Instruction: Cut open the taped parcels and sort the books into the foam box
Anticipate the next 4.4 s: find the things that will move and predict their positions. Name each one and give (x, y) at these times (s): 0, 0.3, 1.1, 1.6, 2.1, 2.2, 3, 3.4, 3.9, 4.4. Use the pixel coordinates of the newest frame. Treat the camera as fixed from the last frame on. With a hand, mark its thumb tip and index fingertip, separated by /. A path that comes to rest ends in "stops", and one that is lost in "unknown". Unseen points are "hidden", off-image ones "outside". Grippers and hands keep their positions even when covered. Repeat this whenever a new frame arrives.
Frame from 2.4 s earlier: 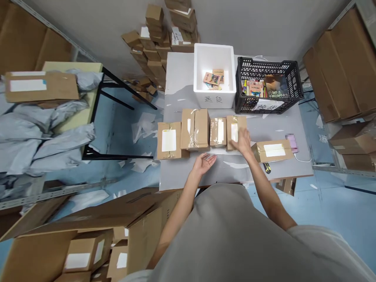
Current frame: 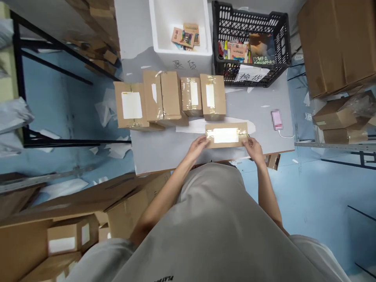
long taped cardboard parcel: (226, 135) (198, 146) (195, 149) (193, 148) (192, 146) (192, 147) (196, 151) (197, 150) (196, 152) (198, 153)
left hand: (210, 140)/(208, 137) (183, 152)/(181, 147) (174, 160)/(176, 153) (195, 149)/(170, 140) (179, 146)/(165, 140) (167, 147)/(166, 146) (176, 152)/(181, 154) (177, 159)/(182, 161) (176, 156)/(177, 154) (174, 158)/(175, 155)
right hand: (242, 140)/(244, 139) (215, 151)/(216, 151) (214, 158)/(215, 153) (209, 152)/(217, 139) (213, 154)/(216, 144) (212, 156)/(215, 144) (213, 142)/(214, 147) (220, 153)/(218, 152) (217, 150)/(218, 147) (219, 148)/(218, 146)

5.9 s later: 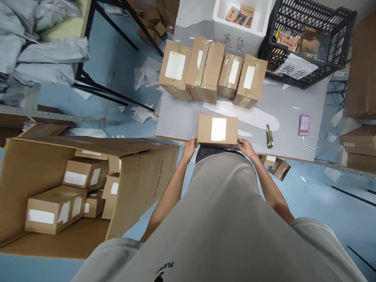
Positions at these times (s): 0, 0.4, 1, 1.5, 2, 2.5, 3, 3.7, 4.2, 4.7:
long taped cardboard parcel: (217, 130) (217, 131) (224, 129) (231, 130) (222, 130) (230, 133) (238, 131) (224, 133) (240, 135) (220, 131)
left hand: (193, 133)/(198, 140) (195, 128)/(196, 128) (201, 127)/(203, 127) (214, 127)/(213, 130) (209, 127)/(206, 126) (207, 126)/(208, 130) unknown
right hand: (237, 144)/(233, 141) (237, 131)/(236, 131) (243, 128)/(243, 130) (245, 128)/(245, 126) (235, 129)/(236, 131) (244, 131)/(243, 132) (254, 132)/(257, 126) (242, 134)/(243, 136) (258, 133)/(256, 131) (232, 131)/(231, 130)

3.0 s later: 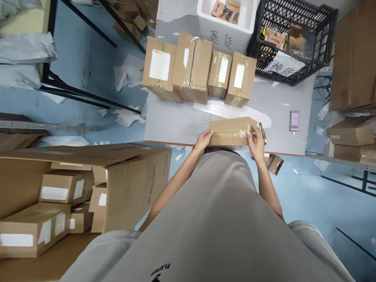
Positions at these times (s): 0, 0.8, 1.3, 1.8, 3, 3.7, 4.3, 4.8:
long taped cardboard parcel: (231, 132) (217, 134) (234, 135) (212, 133) (211, 129) (213, 123) (212, 120) (208, 129)
right hand: (247, 132)/(250, 126) (235, 134)/(237, 136) (251, 132)/(249, 131) (225, 133)/(224, 131) (232, 126)/(231, 126) (234, 128)/(231, 129) (232, 125)/(231, 122) (228, 129)/(228, 131)

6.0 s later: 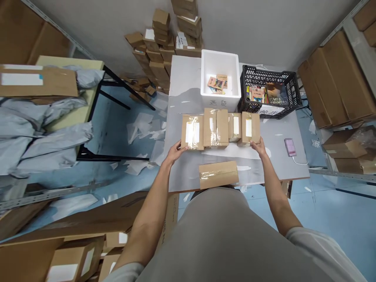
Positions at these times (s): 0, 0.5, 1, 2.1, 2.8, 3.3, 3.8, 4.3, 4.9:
large parcel with torn label: (216, 128) (223, 124) stops
yellow and black utility knife: (266, 165) (263, 164) (260, 163) (202, 179) (199, 180) (233, 174) (212, 177) (225, 174) (226, 171)
left hand: (191, 147)/(188, 142) (199, 148)/(188, 144) (209, 177)/(199, 162) (209, 181)/(208, 165) (210, 180)/(209, 165) (211, 180)/(209, 166) (209, 181)/(207, 165) (211, 171)/(207, 164) (212, 168)/(206, 166)
right hand: (250, 140)/(254, 136) (256, 152)/(264, 149) (260, 163)/(262, 161) (212, 177)/(216, 173) (214, 176)/(214, 174) (243, 175)/(247, 171) (220, 175)/(221, 172) (228, 175)/(227, 173) (225, 172)/(226, 170)

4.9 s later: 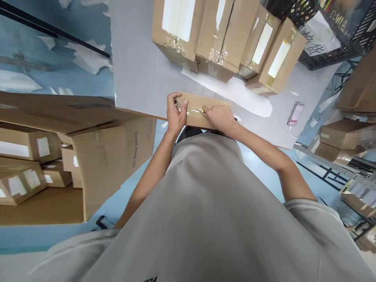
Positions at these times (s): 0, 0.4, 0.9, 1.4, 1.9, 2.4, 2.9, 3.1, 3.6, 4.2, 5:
long taped cardboard parcel: (204, 110) (204, 110) (204, 111) (206, 112) (205, 112) (194, 112) (209, 110) (211, 112) (212, 109) (211, 110) (211, 112)
yellow and black utility knife: (203, 110) (198, 110) (200, 112) (236, 118) (239, 120) (228, 110) (229, 107) (231, 108) (201, 118) (197, 117) (196, 124)
left hand: (187, 101)/(181, 95) (187, 101)/(182, 95) (188, 101)/(183, 95) (188, 101)/(183, 96) (183, 101)/(178, 95) (163, 96)/(161, 92) unknown
right hand: (205, 113)/(206, 111) (199, 112)/(201, 110) (207, 113)/(205, 113) (240, 120)/(237, 119) (239, 121)/(238, 120) (227, 108)/(223, 113) (228, 109)/(229, 103) (229, 111)/(232, 105) (199, 120)/(201, 112) (195, 121)/(202, 113) (199, 134)/(201, 128)

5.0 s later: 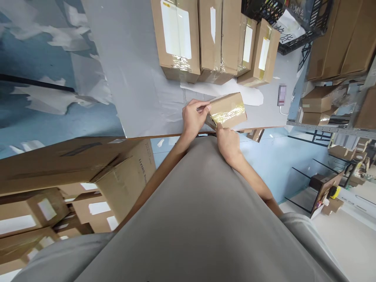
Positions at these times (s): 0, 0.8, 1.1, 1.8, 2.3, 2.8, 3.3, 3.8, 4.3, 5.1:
long taped cardboard parcel: (225, 112) (228, 110) (227, 107) (225, 105) (224, 106) (224, 106) (216, 111) (209, 114) (211, 110) (209, 110)
yellow and black utility knife: (216, 126) (249, 115) (248, 114) (242, 106) (243, 111) (243, 116) (240, 111) (235, 110) (237, 107) (200, 113)
left hand: (211, 104)/(210, 104) (220, 99)/(218, 96) (244, 105)/(239, 102) (243, 105)/(238, 102) (242, 105)/(239, 100) (238, 106)/(236, 101) (216, 113)/(211, 101) (189, 120)/(183, 106) (191, 112)/(188, 100) (195, 118)/(191, 102)
right hand: (222, 133)/(219, 129) (248, 116)/(246, 118) (248, 116)/(243, 115) (243, 109)/(238, 106) (244, 111)/(241, 112) (245, 121)/(242, 122) (235, 106)/(235, 113) (228, 106)/(234, 115) (232, 105)/(231, 106) (197, 114)/(201, 113)

